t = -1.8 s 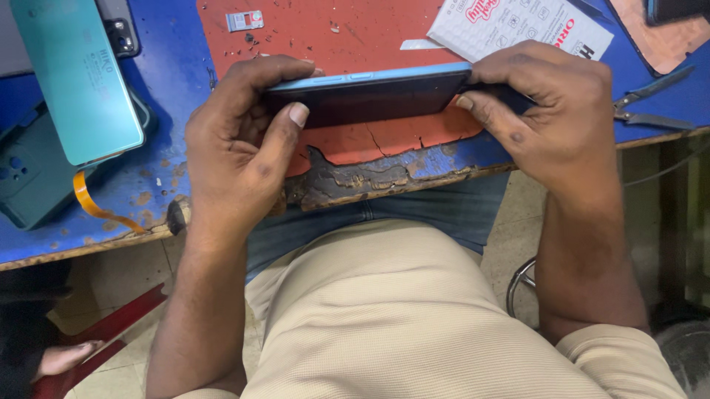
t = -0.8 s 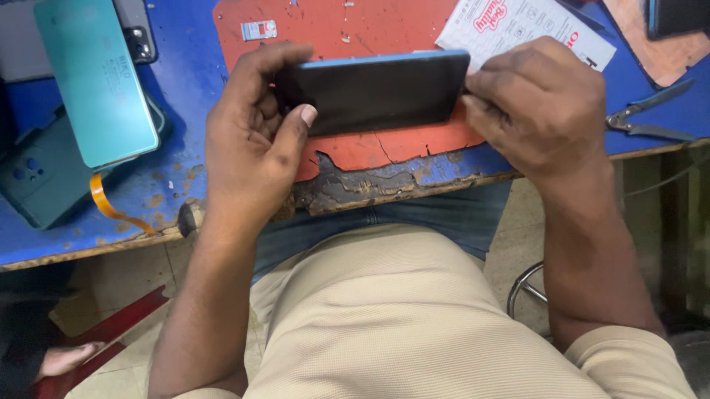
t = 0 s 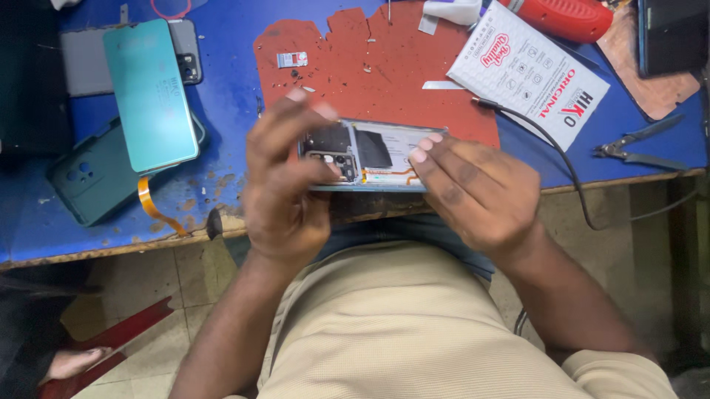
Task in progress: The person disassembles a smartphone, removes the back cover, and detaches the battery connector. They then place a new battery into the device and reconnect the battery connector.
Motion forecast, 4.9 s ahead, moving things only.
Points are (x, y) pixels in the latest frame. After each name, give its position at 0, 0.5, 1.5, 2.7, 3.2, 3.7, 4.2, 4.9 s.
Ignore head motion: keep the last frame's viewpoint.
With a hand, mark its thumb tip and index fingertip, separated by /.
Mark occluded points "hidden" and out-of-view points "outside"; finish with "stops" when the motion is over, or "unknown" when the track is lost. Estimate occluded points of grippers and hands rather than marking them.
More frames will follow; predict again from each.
vivo smartphone body: (375, 155) (345, 142) (347, 132) (365, 115) (422, 124) (382, 131) (408, 96) (379, 119)
light blue phone frame: (375, 166) (344, 141) (347, 128) (364, 97) (417, 98) (382, 123) (408, 61) (377, 104)
black motherboard cover with graphite flap: (346, 150) hidden hidden hidden (444, 92) stops
left hand: (349, 169)/(324, 157) (336, 134)/(272, 100) (335, 112)/(272, 84) (429, 128)/(352, 87) (424, 140)/(420, 89) (436, 149)/(470, 112) (400, 107)/(258, 18) (406, 135)/(350, 97)
right hand: (417, 162)/(413, 150) (425, 175)/(435, 102) (434, 160)/(448, 131) (394, 111)/(418, 67) (485, 99)/(528, 55) (475, 96)/(498, 44) (546, 75)/(606, 30) (415, 123)/(452, 77)

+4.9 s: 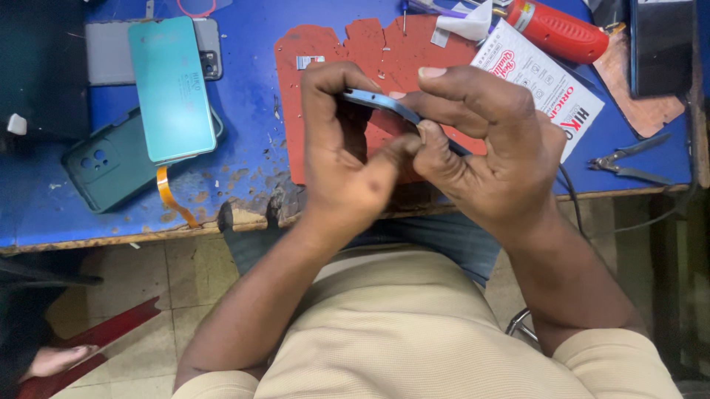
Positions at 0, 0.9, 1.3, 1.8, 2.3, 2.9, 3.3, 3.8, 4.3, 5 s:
vivo smartphone body: (388, 120) (390, 154) (385, 155) (384, 155) (383, 154) (388, 153) stops
light blue phone frame: (388, 105) (391, 152) (387, 152) (372, 148) (368, 129) (363, 102) (359, 80) (206, 51) (152, 74) (152, 74)
white HIKO bubble envelope: (536, 86) (536, 86) (536, 86) (531, 71) (536, 77) stops
left hand: (412, 135)/(364, 97) (393, 196)/(411, 123) (377, 199)/(388, 103) (379, 207)/(377, 104) (380, 206)/(356, 86) (380, 202)/(345, 77) (362, 156)/(281, 60) (211, 81)/(176, 50) (189, 152)/(152, 113) (239, 167)/(183, 126)
right hand: (422, 124)/(459, 84) (471, 155)/(469, 148) (475, 142)/(469, 104) (441, 133)/(438, 117) (372, 195)/(368, 176) (362, 200)/(346, 175) (496, 95)/(512, 89) (436, 152)/(438, 141) (388, 165)/(356, 164) (391, 156)/(365, 164)

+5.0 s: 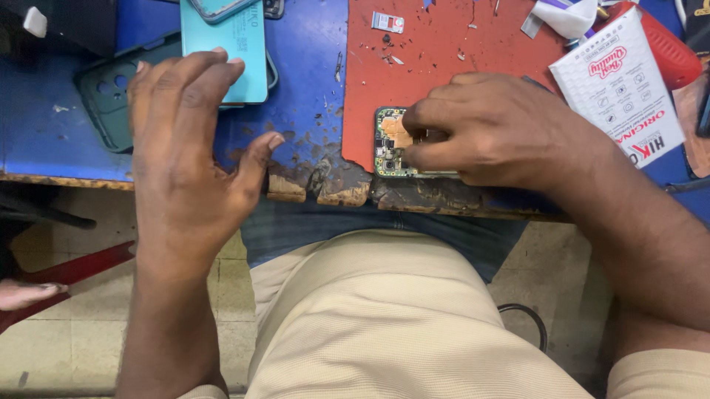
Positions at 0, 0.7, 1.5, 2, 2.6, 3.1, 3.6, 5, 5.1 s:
HIKO replacement screen with teal back and orange flex cable: (224, 39) (225, 34) (153, 3) (482, 165) (569, 141) (577, 143) (562, 142) (550, 135) (550, 135)
left hand: (283, 133)/(235, 72) (245, 105)/(241, 91) (120, 36)/(112, 27) (403, 134)/(396, 122) (420, 139)/(417, 143) (449, 150)/(441, 140) (415, 206)/(423, 163) (347, 157)/(356, 129) (344, 157)/(353, 129)
right hand: (449, 150)/(421, 154) (453, 153)/(410, 144) (462, 167)/(446, 155) (480, 203)/(510, 156) (547, 184)/(553, 129) (459, 151)/(470, 144) (449, 171)/(426, 155) (445, 175)/(412, 156) (445, 176)/(414, 157)

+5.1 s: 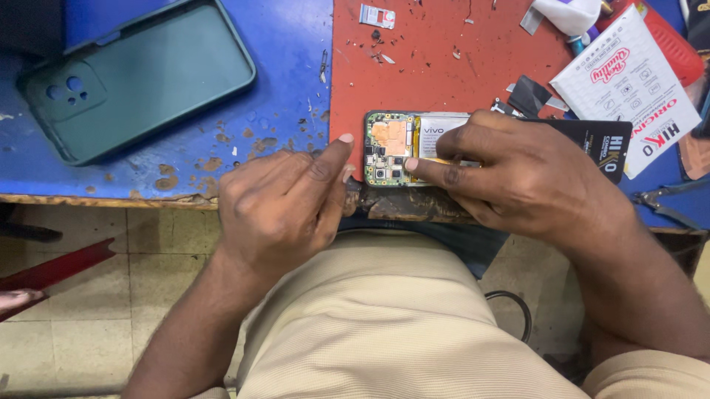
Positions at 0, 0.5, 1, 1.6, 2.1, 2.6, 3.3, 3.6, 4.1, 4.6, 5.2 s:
HIKO replacement screen with teal back and orange flex cable: (566, 147) (568, 143) (559, 141) (564, 148) (584, 158) (588, 161) (592, 164) stops
left hand: (337, 166)/(347, 137) (331, 167)/(343, 134) (330, 172)/(343, 135) (365, 188)/(373, 148) (412, 195)/(408, 129) (412, 137)/(413, 121) (414, 126)/(415, 111) (413, 178)/(425, 133) (400, 204)/(410, 132) (414, 201)/(414, 129) (398, 190)/(409, 170)
right hand: (446, 185)/(414, 166) (435, 188)/(415, 161) (439, 194)/(415, 160) (427, 192)/(412, 165) (465, 176)/(471, 163) (458, 207)/(458, 202) (458, 216)/(460, 211) (457, 216)/(459, 210) (461, 212)/(459, 208) (452, 205)/(449, 196) (455, 206)/(451, 198)

